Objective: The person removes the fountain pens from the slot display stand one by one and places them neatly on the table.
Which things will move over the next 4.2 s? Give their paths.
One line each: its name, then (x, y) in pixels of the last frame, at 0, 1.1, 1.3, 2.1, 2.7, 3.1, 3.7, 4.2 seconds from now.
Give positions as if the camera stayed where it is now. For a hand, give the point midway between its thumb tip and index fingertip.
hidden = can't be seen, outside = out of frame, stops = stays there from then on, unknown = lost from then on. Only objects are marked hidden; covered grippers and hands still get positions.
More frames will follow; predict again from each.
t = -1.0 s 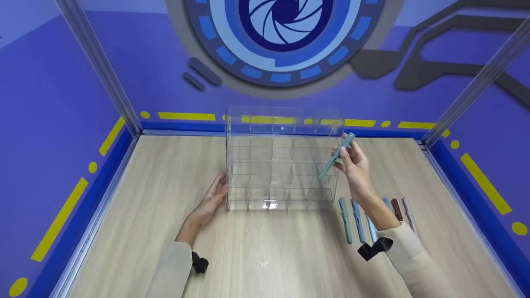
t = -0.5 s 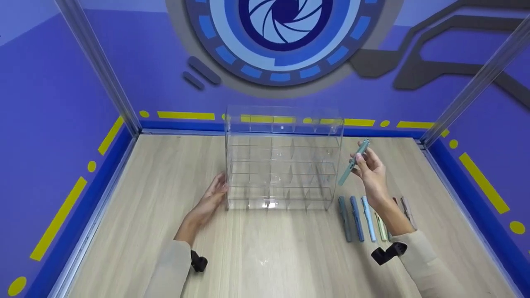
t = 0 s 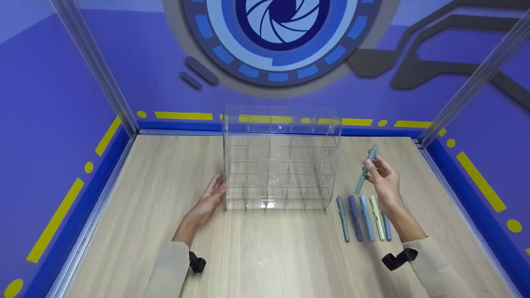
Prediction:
teal green fountain pen: (365, 170) (399, 188) (404, 189) (422, 201) (424, 206) (425, 211) (421, 214) (419, 214)
right hand: (370, 161) (404, 177) (408, 180) (418, 191) (423, 197) (424, 202) (421, 212) (418, 211)

